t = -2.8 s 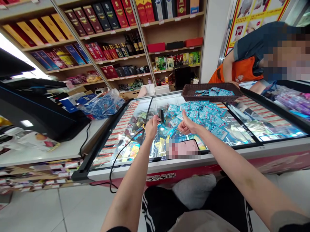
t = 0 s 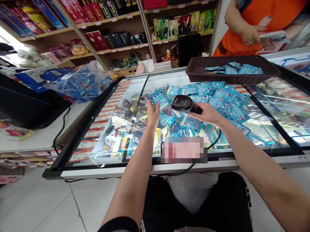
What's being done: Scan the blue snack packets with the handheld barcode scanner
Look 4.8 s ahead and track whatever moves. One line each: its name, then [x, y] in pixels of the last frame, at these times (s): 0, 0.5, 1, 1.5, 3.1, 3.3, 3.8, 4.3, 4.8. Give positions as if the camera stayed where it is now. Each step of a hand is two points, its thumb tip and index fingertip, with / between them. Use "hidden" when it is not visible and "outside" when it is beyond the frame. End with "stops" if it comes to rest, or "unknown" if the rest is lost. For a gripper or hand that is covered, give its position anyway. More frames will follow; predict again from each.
blue snack packet: [160, 99] [161, 100] [161, 100] [162, 101] [143, 104] stops
blue snack packet: hidden hidden hidden hidden hidden hidden [175, 107] [169, 102] [166, 100]
right hand: [189, 114]/[189, 111] [189, 116]/[189, 110] [189, 116]/[190, 113] [190, 116]/[191, 112] [196, 112]/[198, 107] [197, 112]/[198, 106] [195, 111]/[197, 106] [195, 114]/[195, 109] [194, 116]/[194, 111]

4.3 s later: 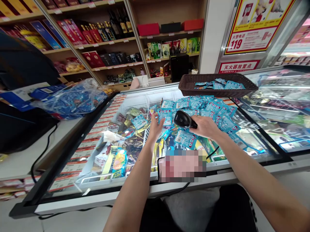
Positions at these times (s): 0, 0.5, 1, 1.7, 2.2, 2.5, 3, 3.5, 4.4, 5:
blue snack packet: [165, 117] [162, 115] [163, 115] [163, 116] [163, 115] [163, 115] [162, 115] [138, 117] [138, 121] [138, 121]
blue snack packet: [186, 139] [186, 139] [186, 139] [186, 139] [186, 139] [186, 139] [186, 139] [186, 139] [186, 139] [170, 127]
left hand: [164, 118]/[160, 117] [163, 118]/[157, 118] [162, 119]/[157, 118] [163, 119]/[158, 118] [163, 118]/[158, 118] [163, 119]/[158, 118] [162, 118]/[156, 116] [136, 120]/[132, 117] [179, 132]/[177, 130] [173, 129]/[168, 122]

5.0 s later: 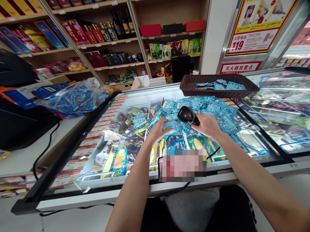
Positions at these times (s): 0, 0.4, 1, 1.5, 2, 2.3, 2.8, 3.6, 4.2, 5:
black handheld barcode scanner: [188, 116] [187, 118] [184, 122] [182, 122] [182, 123] [181, 123] [181, 123] [180, 116] [186, 112] [185, 115]
blue snack packet: [171, 126] [157, 115] [159, 115] [160, 115] [160, 116] [159, 116] [159, 116] [149, 116] [140, 118] [138, 119]
left hand: [174, 129]/[169, 122] [159, 118]/[152, 118] [160, 118]/[157, 115] [161, 118]/[158, 116] [160, 118]/[158, 116] [161, 118]/[158, 116] [161, 118]/[158, 116] [156, 119]/[154, 113] [149, 121]/[153, 116] [171, 122]/[167, 114]
right hand: [193, 124]/[195, 120] [191, 126]/[194, 121] [190, 129]/[190, 123] [188, 130]/[188, 124] [187, 130]/[188, 124] [186, 131]/[188, 124] [187, 131]/[188, 125] [185, 123]/[185, 116] [189, 120]/[192, 115] [188, 122]/[191, 117]

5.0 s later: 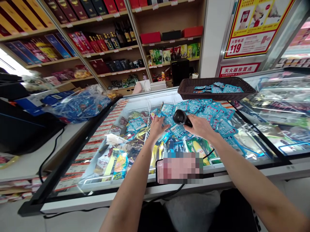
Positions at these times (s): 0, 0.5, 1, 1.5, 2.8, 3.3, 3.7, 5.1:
black handheld barcode scanner: [183, 119] [180, 121] [178, 123] [178, 124] [178, 125] [178, 118] [178, 118] [184, 119]
blue snack packet: [167, 122] [157, 115] [158, 116] [158, 117] hidden [158, 116] [155, 115] [144, 122]
left hand: [170, 125]/[165, 117] [159, 120]/[154, 117] [160, 121]/[158, 117] [161, 120]/[157, 117] unknown
right hand: [185, 125]/[188, 120] [184, 127]/[186, 123] [183, 131]/[184, 125] [183, 131]/[184, 125] [183, 131]/[184, 126] [183, 125]/[185, 119] [185, 123]/[181, 116] [190, 122]/[188, 116]

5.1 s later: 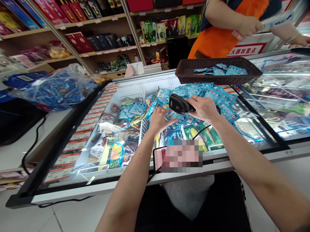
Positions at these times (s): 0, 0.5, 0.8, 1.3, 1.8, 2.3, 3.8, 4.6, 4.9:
black handheld barcode scanner: [182, 105] [182, 105] [181, 106] [179, 109] [178, 109] [178, 109] [183, 104] [186, 97] [185, 97]
blue snack packet: [171, 115] [163, 114] [162, 111] [158, 105] [158, 105] [159, 106] [136, 108] stops
blue snack packet: hidden hidden hidden hidden hidden hidden hidden [174, 108] [162, 104]
left hand: [178, 120]/[171, 112] [163, 111]/[154, 107] [165, 115]/[156, 111] [153, 111]/[154, 101] [155, 111]/[156, 100] [155, 111]/[157, 100] [147, 110]/[150, 106] [180, 110]/[172, 109] [159, 102]/[156, 99]
right hand: [189, 108]/[186, 102] [188, 109]/[186, 103] [187, 110]/[186, 104] [184, 112]/[184, 105] [183, 112]/[184, 107] [183, 113]/[184, 107] [189, 108]/[189, 102] [192, 104]/[194, 99] [190, 105]/[193, 99]

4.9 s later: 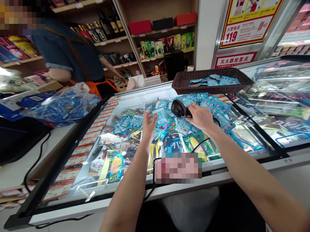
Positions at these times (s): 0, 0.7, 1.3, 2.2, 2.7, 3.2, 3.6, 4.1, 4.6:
black handheld barcode scanner: [181, 110] [176, 117] [175, 118] [175, 119] [175, 118] [176, 117] [177, 117] [178, 116] [184, 108]
blue snack packet: [160, 116] [159, 121] [157, 116] [158, 117] [157, 117] [148, 118] [142, 122] [130, 123] [135, 123]
left hand: [157, 115]/[154, 112] [158, 117]/[158, 115] [157, 118]/[156, 111] [159, 119]/[156, 112] [159, 119]/[157, 112] [148, 119]/[146, 113] [149, 122]/[147, 117] [142, 122]/[143, 118] [176, 124]/[173, 123]
right hand: [187, 116]/[189, 111] [182, 121]/[183, 115] [181, 122]/[182, 117] [180, 123]/[182, 117] [180, 123]/[182, 117] [182, 122]/[183, 116] [182, 122]/[182, 116] [184, 121]/[185, 115] [189, 114]/[192, 109]

